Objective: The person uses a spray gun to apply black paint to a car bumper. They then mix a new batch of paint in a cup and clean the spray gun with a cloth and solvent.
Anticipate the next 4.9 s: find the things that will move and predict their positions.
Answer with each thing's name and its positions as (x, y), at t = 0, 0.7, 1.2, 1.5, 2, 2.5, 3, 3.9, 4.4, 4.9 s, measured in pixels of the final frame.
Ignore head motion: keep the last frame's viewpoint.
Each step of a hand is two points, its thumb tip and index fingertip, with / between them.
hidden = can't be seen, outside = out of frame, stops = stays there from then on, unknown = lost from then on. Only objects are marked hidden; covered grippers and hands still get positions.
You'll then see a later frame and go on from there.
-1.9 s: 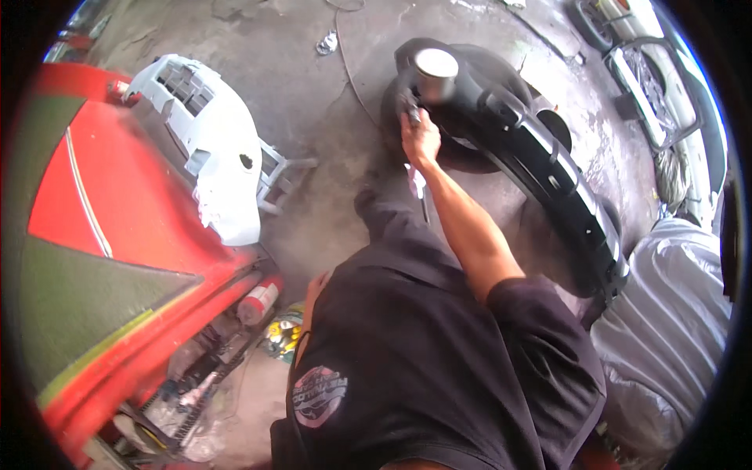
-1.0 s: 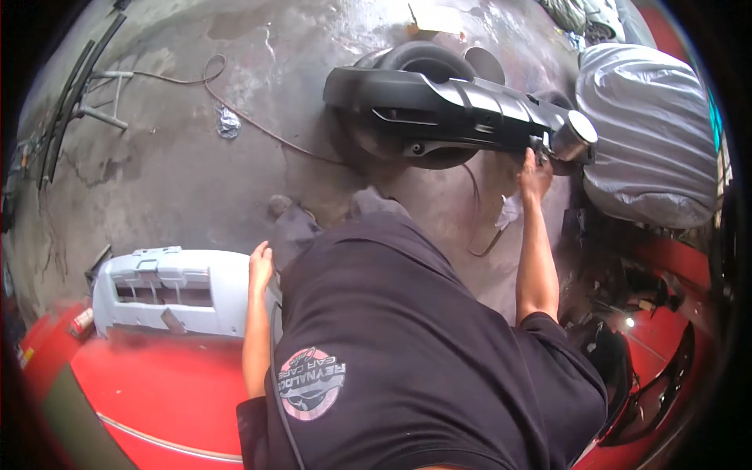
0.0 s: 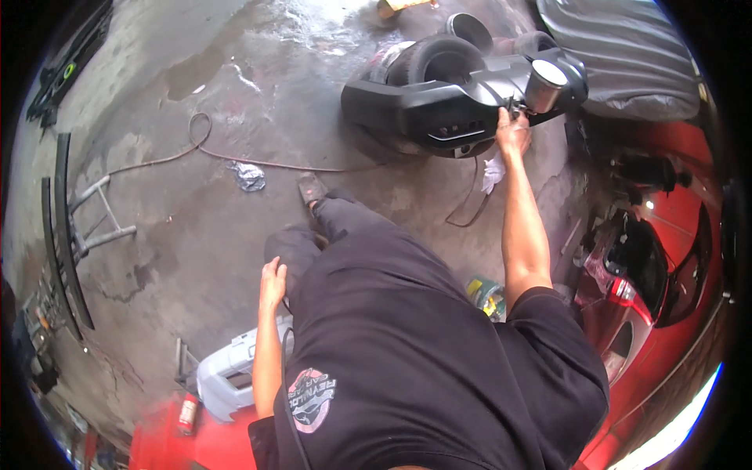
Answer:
metal spray gun with paint cup: (525, 103) (315, 87) (415, 116) (472, 149) (318, 148) (400, 210) (398, 192) (427, 212) (317, 198) (314, 226)
round white paint cup lid: (549, 73) (321, 53) (452, 84) (526, 136) (322, 121) (437, 207) (431, 204) (459, 232) (331, 175) (333, 204)
long reddish air hose: (253, 162) (216, 143) (229, 139) (238, 140) (239, 150) (268, 162) (319, 186) (372, 216) (368, 187) (214, 166)
left hand: (283, 266)/(276, 257) (233, 280)/(226, 263) (226, 272)/(221, 254) (229, 271)/(224, 252) (219, 274)/(216, 251) (222, 273)/(221, 250) (224, 276)/(226, 253) (221, 276)/(223, 253) (224, 281)/(227, 269) (204, 288)/(206, 284)
right hand: (501, 108)/(512, 111) (303, 102)/(317, 100) (394, 133)/(408, 136) (443, 153)/(453, 160) (310, 165)/(318, 165) (382, 217)/(387, 217) (387, 191)/(379, 191) (418, 211)/(411, 207) (308, 220)/(320, 208) (302, 246)/(312, 240)

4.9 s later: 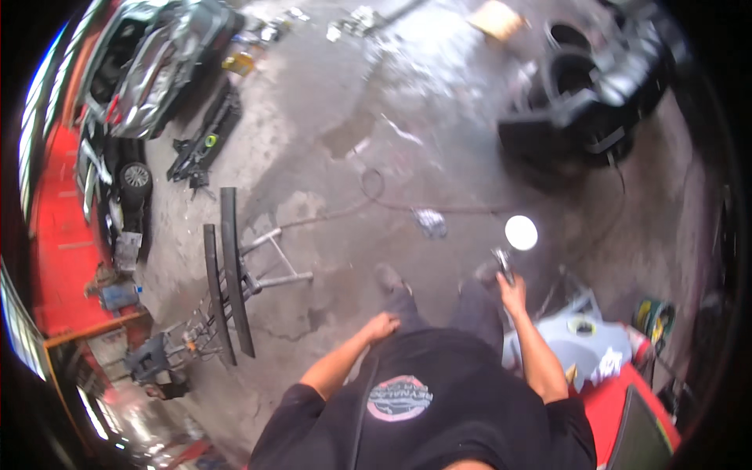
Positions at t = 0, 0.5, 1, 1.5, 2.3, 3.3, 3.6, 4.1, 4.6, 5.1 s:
metal spray gun with paint cup: (506, 255) (450, 227) (366, 185) (346, 147) (281, 28) outside (250, 2) (267, 27) (278, 44) (288, 39)
round white paint cup lid: (521, 231) (465, 200) (376, 156) (366, 126) (287, 10) outside outside (262, 22) (263, 38) (263, 32)
long reddish air hose: (405, 208) (366, 209) (412, 181) (393, 144) hidden (232, 20) (266, 16) (280, 20) (297, 27) (302, 25)
left hand: (397, 323)/(399, 320) (323, 274)/(325, 266) (266, 231)/(272, 225) (240, 144)/(242, 144) (237, 85)/(244, 86) (222, 61)/(222, 62) (223, 58)/(222, 59) (236, 52)/(240, 52) (261, 39)/(259, 34) (269, 37)/(267, 31)
right hand: (498, 275)/(504, 270) (433, 240)/(449, 244) (352, 194)/(360, 201) (329, 146)/(345, 160) (271, 35)/(275, 37) (246, 4)/(251, 1) (248, 10)/(253, 3) (268, 32)/(266, 24) (284, 41)/(280, 41) (293, 39)/(289, 37)

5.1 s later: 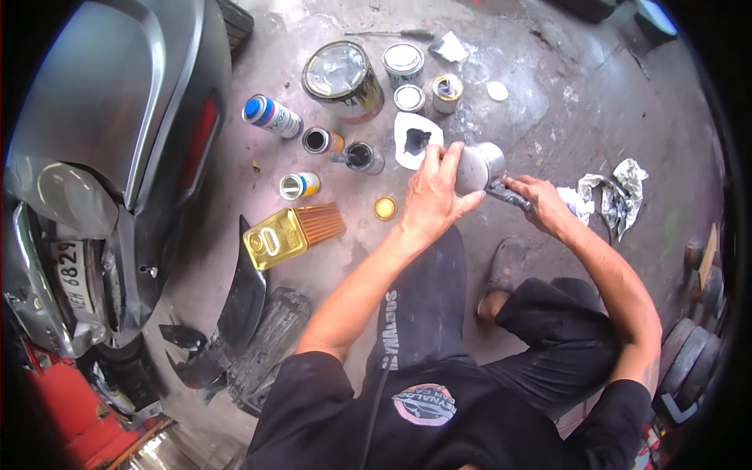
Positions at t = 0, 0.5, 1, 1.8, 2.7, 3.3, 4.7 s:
metal spray gun with paint cup: (496, 184) (473, 192) (473, 196) (463, 206) (403, 206) (407, 211) (428, 215)
round white paint cup lid: (466, 170) (442, 177) (431, 169) (333, 76) stops
yellow rectangular solvent can: (291, 234) (291, 234) (291, 234) (291, 234) (309, 231) (325, 241) (334, 230)
long reddish air hose: (607, 229) (588, 236) (586, 245) hidden (537, 238) (551, 242) (562, 244)
left hand: (479, 196)/(457, 146) (453, 202)/(438, 150) (445, 195)/(428, 141) (303, 155)/(285, 113) (279, 251)/(308, 217) (308, 242)/(339, 218) (302, 237)/(341, 214)
right hand: (528, 206)/(506, 181) (500, 216)/(481, 188) (495, 221)/(479, 193) (472, 223)/(459, 201) (433, 223)/(418, 206) (434, 227)/(421, 211) (453, 236)/(440, 219)

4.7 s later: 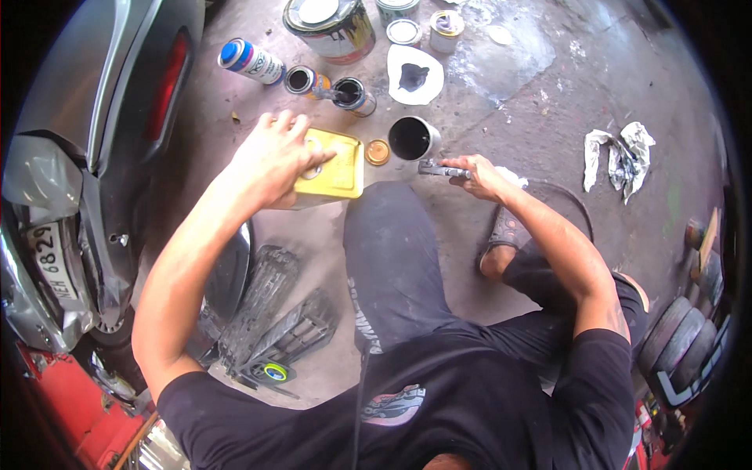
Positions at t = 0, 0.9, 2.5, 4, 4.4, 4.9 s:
metal spray gun with paint cup: (427, 160) (489, 134) (494, 136) (490, 147) (488, 135) (463, 98)
yellow rectangular solvent can: (320, 170) (293, 186) (290, 189) stops
long reddish air hose: (573, 197) (605, 241) (587, 250) (596, 226) (596, 231) (612, 171)
left hand: (283, 180)/(327, 151) (273, 227)/(264, 175) (276, 223)/(255, 180) (276, 225)/(255, 181) (278, 224)/(257, 180) (281, 224)/(262, 181)
right hand: (454, 182)/(439, 164) (492, 160)/(493, 158) (485, 161)/(488, 163) (495, 173)/(498, 152) (501, 165)/(496, 143) (492, 129)/(479, 110)

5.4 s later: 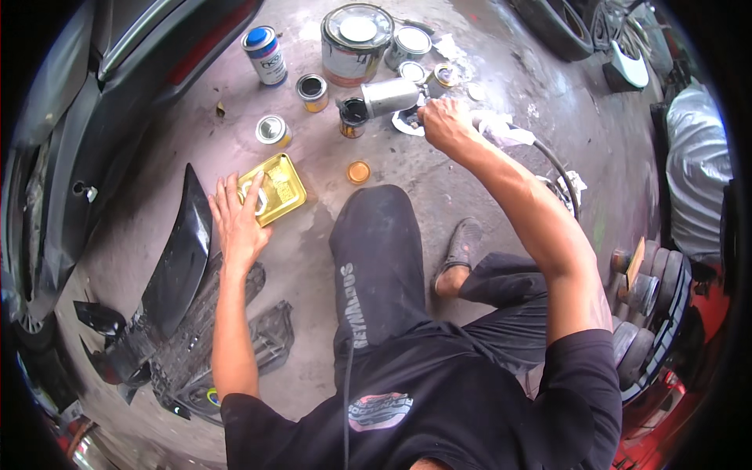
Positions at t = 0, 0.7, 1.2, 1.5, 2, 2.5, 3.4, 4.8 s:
metal spray gun with paint cup: (405, 106) (392, 90) (395, 87) (401, 91) (418, 152) (371, 178) (364, 187) (388, 185)
yellow rectangular solvent can: (276, 190) (274, 189) (273, 187) (272, 188) (281, 181) (322, 162) (287, 141) (271, 173)
long reddish air hose: (560, 169) (555, 153) (559, 156) (559, 162) (528, 236) (485, 240) (483, 238) (496, 237)
left hand: (262, 225)/(259, 174) (263, 223)/(259, 173) (261, 224)/(258, 170) (262, 224)/(257, 171) (263, 222)/(276, 167) (292, 162)/(332, 144) (323, 156)/(328, 143) (245, 212)/(251, 155)
right hand: (430, 123)/(425, 122) (421, 113)/(421, 108) (427, 114)/(425, 107) (426, 116)/(423, 115) (435, 181)/(427, 161) (392, 206)/(383, 186) (383, 215)/(375, 194) (401, 209)/(396, 190)

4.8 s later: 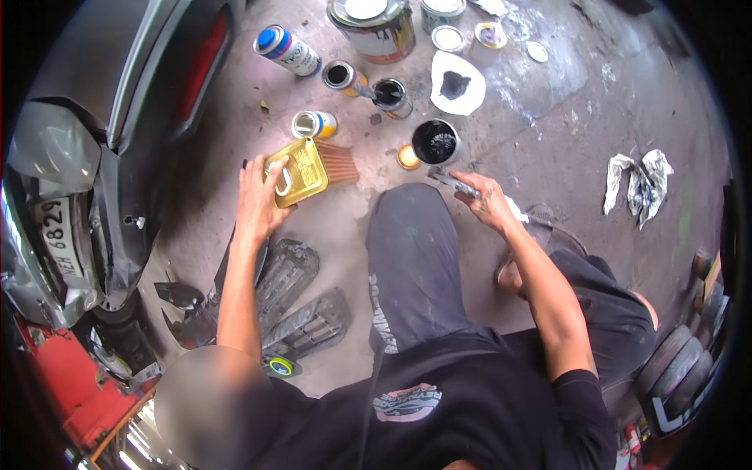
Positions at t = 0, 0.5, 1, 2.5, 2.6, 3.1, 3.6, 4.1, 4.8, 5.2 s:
metal spray gun with paint cup: (443, 168) (463, 171) (473, 177) hidden hidden outside outside outside (558, 468) outside
round white paint cup lid: (365, 6) (365, 6) (364, 2) hidden hidden hidden hidden outside outside outside
yellow rectangular solvent can: (308, 170) (329, 167) (329, 167) (329, 167) (329, 167) hidden hidden hidden hidden hidden
long reddish air hose: (564, 234) (576, 235) (591, 232) hidden hidden outside outside (593, 466) (580, 447) (577, 444)
left hand: (289, 209)/(284, 157) (354, 58)/(332, 31) (374, 11)/outside unknown
right hand: (458, 195)/(453, 173) (472, 196)/(468, 174) (480, 198)/(478, 176) unknown

